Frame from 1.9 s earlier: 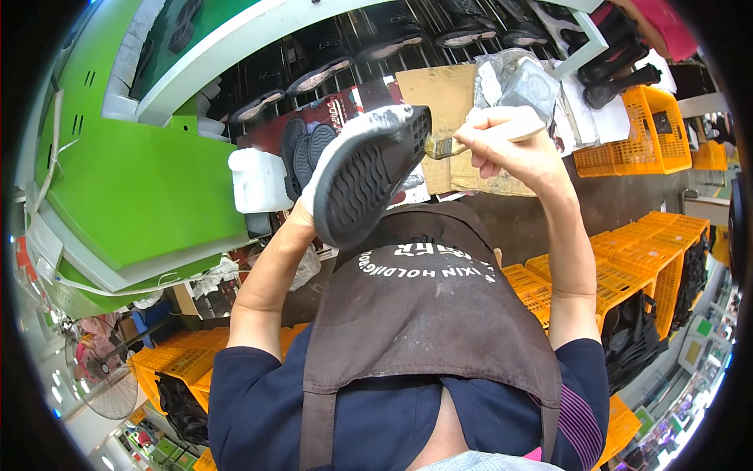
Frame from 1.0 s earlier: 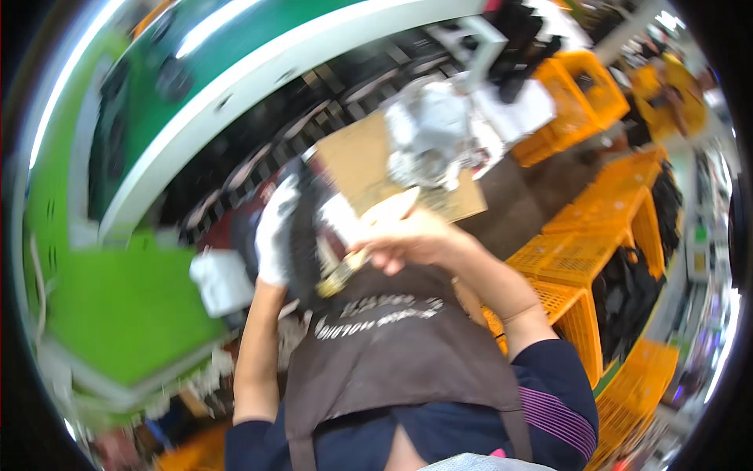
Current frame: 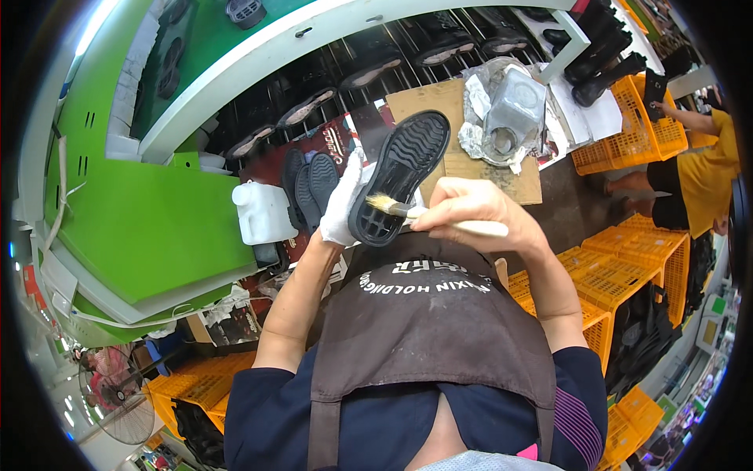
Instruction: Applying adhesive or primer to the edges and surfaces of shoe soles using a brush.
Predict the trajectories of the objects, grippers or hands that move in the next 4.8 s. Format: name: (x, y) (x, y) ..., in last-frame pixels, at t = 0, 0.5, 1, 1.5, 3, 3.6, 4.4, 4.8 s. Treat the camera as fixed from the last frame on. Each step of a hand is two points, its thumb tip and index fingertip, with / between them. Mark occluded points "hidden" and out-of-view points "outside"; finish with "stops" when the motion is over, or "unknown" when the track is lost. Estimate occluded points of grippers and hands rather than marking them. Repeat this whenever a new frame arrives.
flat brush with pale handle: (438, 218) (448, 197) (428, 215) (484, 158) (524, 147) (528, 155) (535, 153) (532, 162)
black rubber shoe sole: (400, 177) (398, 175) (396, 173) (388, 156) hidden hidden hidden hidden
black rubber shoe sole: (325, 184) (325, 184) (325, 184) (325, 184) (331, 184) (328, 150) (334, 140) (395, 141)
left hand: (360, 151)/(404, 159) (380, 166)/(404, 163) (364, 155)/(405, 159) (357, 149)/(398, 145) (343, 198)/(317, 190) (303, 161)/(338, 151) (367, 155)/(349, 115) (444, 158)/(439, 131)
right hand: (436, 235)/(423, 226) (438, 203)/(433, 196) (433, 223)/(420, 216) (479, 168)/(471, 157) (515, 142)/(515, 140) (519, 145)/(517, 150) (533, 155)/(528, 152) (544, 159)/(534, 157)

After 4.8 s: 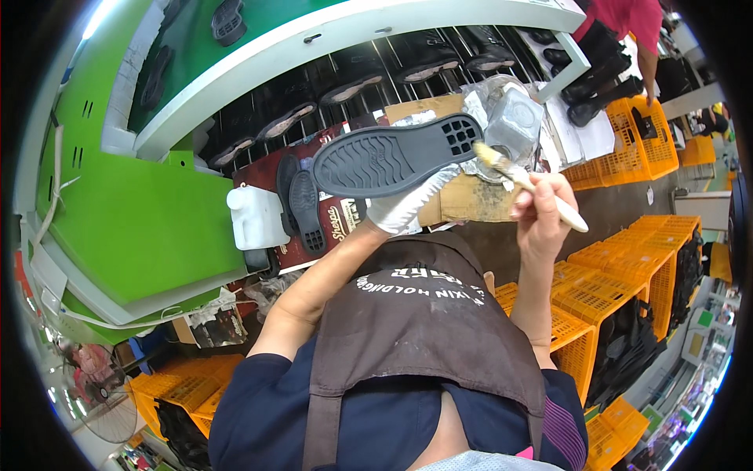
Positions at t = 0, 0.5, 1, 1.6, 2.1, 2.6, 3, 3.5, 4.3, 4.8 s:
flat brush with pale handle: (529, 185) (447, 202) (498, 185) (434, 204) (475, 137) (438, 189) (436, 211) (430, 220) (476, 207) (503, 175)
black rubber shoe sole: (398, 157) (410, 178) (396, 182) (417, 183) (418, 187) (387, 173) (386, 188) (401, 225) (394, 201) (392, 216)
left hand: (444, 175)/(440, 149) (444, 193)/(435, 209) (441, 189)/(442, 173) (427, 190)/(415, 212) (409, 217)/(422, 188) (351, 152)/(397, 156) (379, 168)/(396, 156) (410, 200)/(429, 198) (367, 152)/(400, 167) (365, 180)/(390, 183)
right hand: (542, 182)/(532, 180) (442, 197)/(435, 194) (500, 179)/(492, 175) (422, 202)/(418, 196) (465, 131)/(457, 132) (428, 190)/(421, 188) (424, 210)/(418, 211) (437, 238)/(428, 225) (481, 227)/(469, 217) (495, 180)/(491, 169)

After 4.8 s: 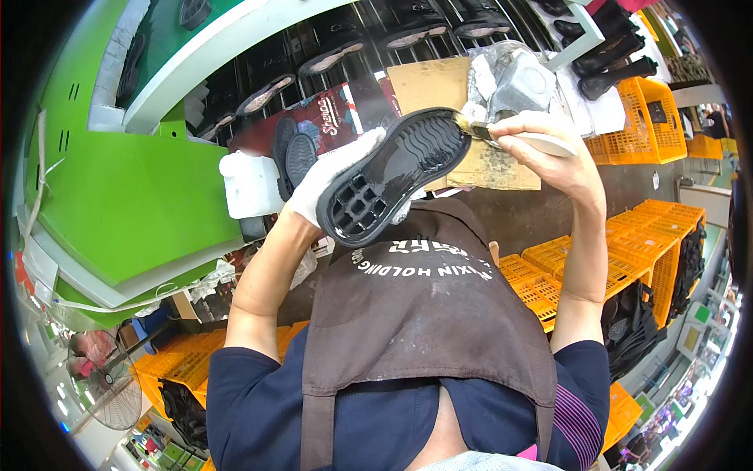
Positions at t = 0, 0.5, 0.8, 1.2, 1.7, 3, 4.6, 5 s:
flat brush with pale handle: (515, 135) (488, 148) (482, 166) (490, 138) (468, 173) (432, 171) (510, 152) (507, 149)
black rubber shoe sole: (393, 174) (400, 140) (369, 106) (339, 147) (388, 164) (388, 137) hidden hidden
left hand: (363, 138)/(391, 142) (396, 140)/(401, 111) (391, 135)/(389, 91) (381, 174)/(382, 125) (385, 109)/(403, 101) (362, 125)/(396, 127) (333, 160)/(304, 145) (318, 175)/(287, 151)
right hand: (507, 140)/(502, 128) (467, 151)/(465, 155) (466, 171)/(465, 162) (472, 142)/(472, 144) (443, 171)/(445, 179) (433, 175)/(423, 174) (501, 148)/(495, 140) (500, 147)/(494, 141)

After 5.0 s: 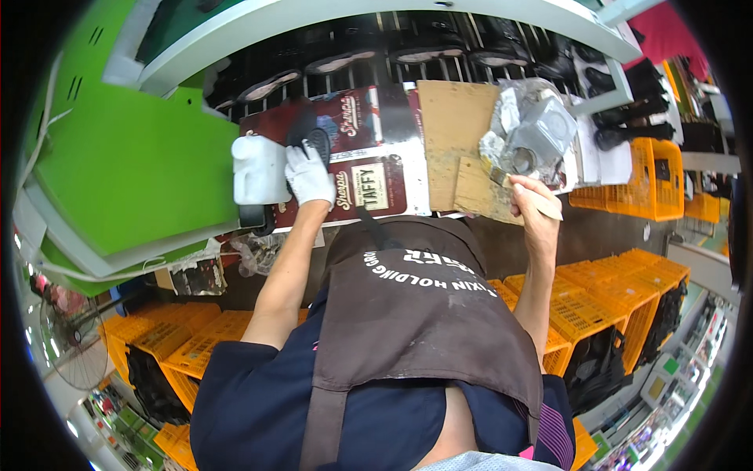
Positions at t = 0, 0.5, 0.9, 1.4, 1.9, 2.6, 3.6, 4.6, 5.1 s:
flat brush with pale handle: (524, 191) (542, 173) (537, 173) (540, 176) (551, 184) (498, 193) (488, 210) (511, 174) (479, 202)
black rubber shoe sole: (315, 153) (322, 149) (316, 151) (366, 122) (395, 116) (453, 152) (451, 168) (445, 167) (427, 138)
left hand: (329, 173)/(304, 143) (342, 179)/(323, 162) (313, 144)/(326, 145) (351, 121)/(377, 106) (425, 145)/(420, 106) (470, 181)/(482, 161) (463, 179)/(455, 198) (410, 137)/(451, 156) (397, 103)/(443, 120)
right hand: (517, 188)/(512, 180) (533, 164)/(533, 163) (532, 162)/(528, 165) (532, 176)/(533, 171) (549, 181)/(546, 179) (494, 188)/(488, 178) (485, 202)/(475, 198) (502, 168)/(492, 162) (463, 201)/(456, 195)

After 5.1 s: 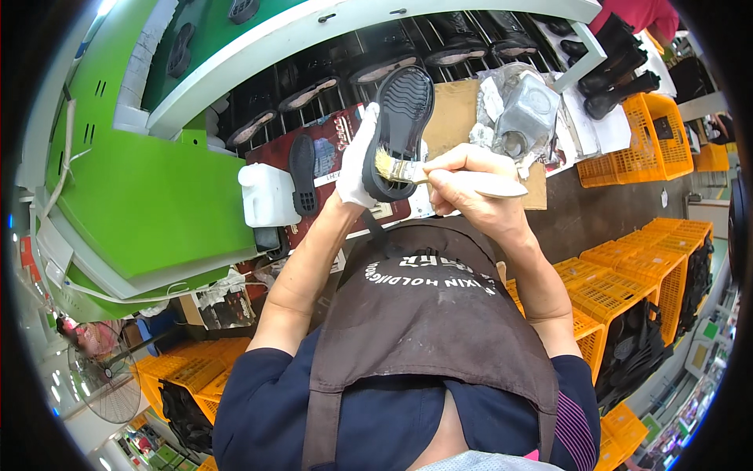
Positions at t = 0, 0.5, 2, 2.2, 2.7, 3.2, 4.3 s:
flat brush with pale handle: (451, 178) (444, 181) (514, 164) (506, 161) (465, 185) (464, 175) (449, 191)
black rubber shoe sole: (399, 133) (410, 172) (409, 196) (411, 194) (405, 173) (403, 170) (382, 136)
left hand: (368, 109)/(413, 115) (418, 157)/(436, 146) (409, 174)/(426, 170) (404, 169)/(422, 163) (376, 148)/(411, 149) (374, 147)/(411, 152) (380, 138)/(387, 114)
right hand: (434, 179)/(429, 176) (433, 194)/(426, 183) (504, 172)/(499, 161) (485, 160)/(485, 164) (462, 191)/(451, 180) (454, 183)/(447, 168) (433, 192)/(425, 182)

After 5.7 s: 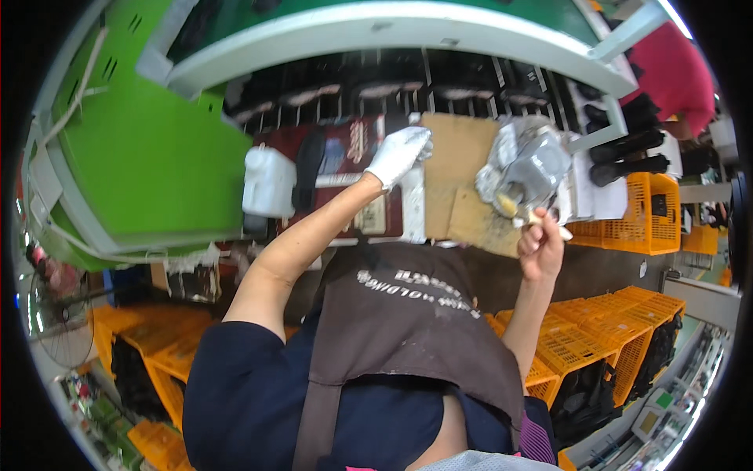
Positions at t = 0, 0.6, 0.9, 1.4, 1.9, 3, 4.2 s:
flat brush with pale handle: (535, 220) (513, 215) (546, 214) (527, 200) (535, 211) (523, 229) (469, 231)
black rubber shoe sole: (308, 168) (314, 149) (332, 161) (336, 173) (382, 147) (416, 175) (438, 205)
left hand: (425, 136)/(430, 139) (330, 154)/(300, 132) (335, 178)/(322, 158) (332, 167)/(341, 171) (347, 130)/(394, 145) (449, 212)/(457, 184) (452, 226)/(439, 233)
right hand: (549, 216)/(537, 211) (524, 211)/(514, 204) (541, 207)/(538, 203) (519, 194)/(519, 194) (527, 204)/(528, 203) (532, 230)/(525, 220) (467, 223)/(458, 217)

